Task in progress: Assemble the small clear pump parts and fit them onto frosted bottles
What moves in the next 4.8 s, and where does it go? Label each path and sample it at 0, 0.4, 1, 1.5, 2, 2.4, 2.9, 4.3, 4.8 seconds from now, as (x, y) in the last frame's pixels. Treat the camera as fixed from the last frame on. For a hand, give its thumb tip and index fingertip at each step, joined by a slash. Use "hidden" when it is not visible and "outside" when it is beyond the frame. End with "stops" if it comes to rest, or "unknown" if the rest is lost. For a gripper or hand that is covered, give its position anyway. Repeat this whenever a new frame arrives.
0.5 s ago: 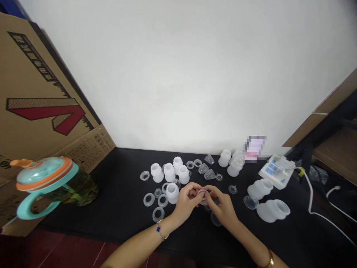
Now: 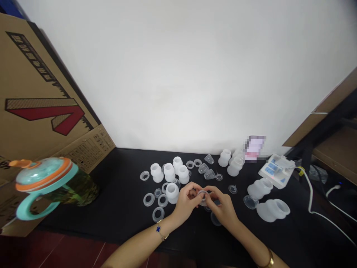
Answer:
right hand: (205, 194)/(201, 192) (205, 195)/(201, 193) (206, 193)/(202, 189) (205, 194)/(202, 190) (206, 195)/(203, 190) (207, 195)/(203, 191) (209, 189)/(206, 180) (208, 186)/(204, 185) (207, 187)/(212, 186)

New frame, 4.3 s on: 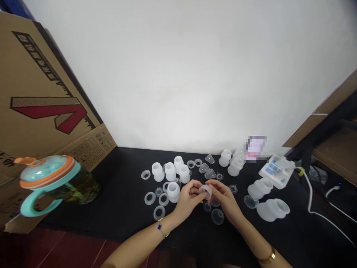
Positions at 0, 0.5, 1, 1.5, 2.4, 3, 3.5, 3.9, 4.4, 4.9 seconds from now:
clear screw collar with nozzle insert: (206, 191) (207, 193) (207, 194) (206, 194) (206, 193) (208, 198) stops
left hand: (208, 194)/(203, 189) (208, 194)/(203, 190) (208, 194)/(203, 191) (208, 193)/(203, 191) (206, 191)/(202, 190) (213, 201)/(211, 202) (212, 198)/(207, 201) (212, 198)/(205, 201) (210, 197)/(203, 200) (210, 196)/(202, 199)
right hand: (209, 186)/(205, 184) (208, 187)/(213, 186) (209, 187)/(218, 188) (210, 187)/(220, 189) (210, 183)/(209, 182) (207, 185)/(209, 201) (207, 186)/(211, 200) stops

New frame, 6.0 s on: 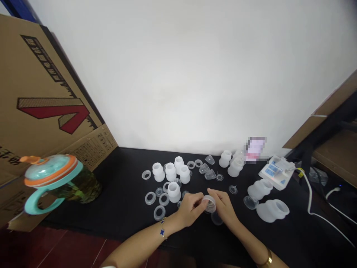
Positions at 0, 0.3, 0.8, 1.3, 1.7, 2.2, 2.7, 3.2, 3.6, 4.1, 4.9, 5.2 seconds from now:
clear screw collar with nozzle insert: (209, 203) (208, 203) (208, 203) (204, 196) stops
left hand: (208, 200)/(198, 209) (207, 199)/(198, 209) (207, 199)/(197, 209) (203, 191)/(196, 205) (201, 197)/(195, 205) (203, 197)/(196, 206) (203, 196)/(196, 207) (203, 195)/(194, 205) (205, 197)/(197, 205) (205, 197)/(196, 204) (204, 194)/(197, 204) (203, 193)/(196, 205)
right hand: (208, 188)/(216, 202) (207, 188)/(215, 203) (207, 188)/(214, 203) (207, 192)/(202, 191) (206, 194)/(200, 193) (207, 196)/(200, 190) (207, 196)/(201, 193) (207, 195)/(201, 192) (207, 195)/(201, 190) (208, 196)/(201, 188) (207, 194)/(202, 188) (206, 194)/(201, 192)

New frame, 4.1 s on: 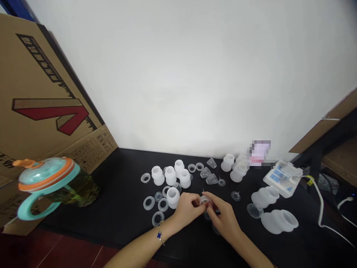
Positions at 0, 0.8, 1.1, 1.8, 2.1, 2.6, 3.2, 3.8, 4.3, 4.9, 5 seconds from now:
left hand: (206, 203)/(197, 211) (205, 200)/(197, 211) (204, 199)/(197, 212) (203, 204)/(200, 210) (202, 205)/(200, 210) (202, 206)/(200, 210) (202, 201)/(204, 206) (202, 196)/(206, 193) (205, 200)/(207, 192) (208, 206)/(207, 191) (208, 205)/(207, 190)
right hand: (209, 203)/(202, 194) (208, 201)/(203, 194) (208, 201)/(202, 199) (210, 204)/(203, 196) (210, 205)/(203, 196) (210, 204)/(202, 195) (211, 203)/(205, 192) (207, 202)/(208, 185) (208, 202)/(205, 198) (213, 202)/(208, 202) (213, 202)/(208, 202)

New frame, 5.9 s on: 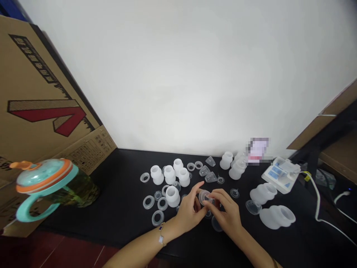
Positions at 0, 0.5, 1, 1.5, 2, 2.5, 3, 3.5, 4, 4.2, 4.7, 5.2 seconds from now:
clear screw collar with nozzle insert: (205, 197) (209, 197) (210, 194) (210, 195) (210, 195) (211, 191) (212, 188) (212, 187) stops
frosted plastic bottle: (184, 177) (184, 177) (184, 177) (184, 177) (187, 182) (196, 192) (199, 197) (201, 197) (204, 197) (204, 197) (202, 197) (200, 196)
left hand: (207, 206)/(204, 183) (209, 206)/(201, 183) (203, 200)/(201, 181) (198, 192)/(191, 174) (189, 190)/(199, 177) (197, 197)/(207, 190) (202, 201)/(207, 190) (204, 202)/(202, 182) (209, 205)/(204, 186) (210, 203)/(204, 187) (207, 199)/(203, 187) (205, 194)/(203, 185)
right hand: (206, 201)/(207, 199) (210, 197)/(213, 202) (212, 197)/(215, 199) (215, 196)/(215, 191) (215, 195)/(214, 189) (218, 189)/(214, 186) (218, 187)/(213, 184) (218, 185)/(215, 182) (219, 182)/(216, 181) (220, 182)/(217, 184) (220, 180)/(221, 190) (221, 181)/(217, 179)

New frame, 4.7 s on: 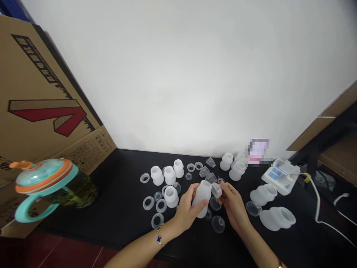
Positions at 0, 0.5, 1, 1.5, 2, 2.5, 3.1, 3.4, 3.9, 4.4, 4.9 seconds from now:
left hand: (208, 200)/(203, 188) (205, 196)/(204, 186) (203, 192)/(204, 183) (207, 197)/(204, 185) (209, 200)/(204, 187) (212, 205)/(206, 190) (214, 210)/(210, 192) (214, 209)/(210, 192) (215, 210)/(211, 193) stops
right hand: (220, 181)/(221, 191) (221, 182)/(217, 180) (222, 181)/(217, 181) (221, 182)/(217, 183) (222, 181)/(221, 187) (225, 181)/(225, 189) (221, 183)/(219, 185) (220, 184)/(219, 185) (220, 184)/(218, 187) (220, 185)/(222, 192) (220, 184)/(223, 192)

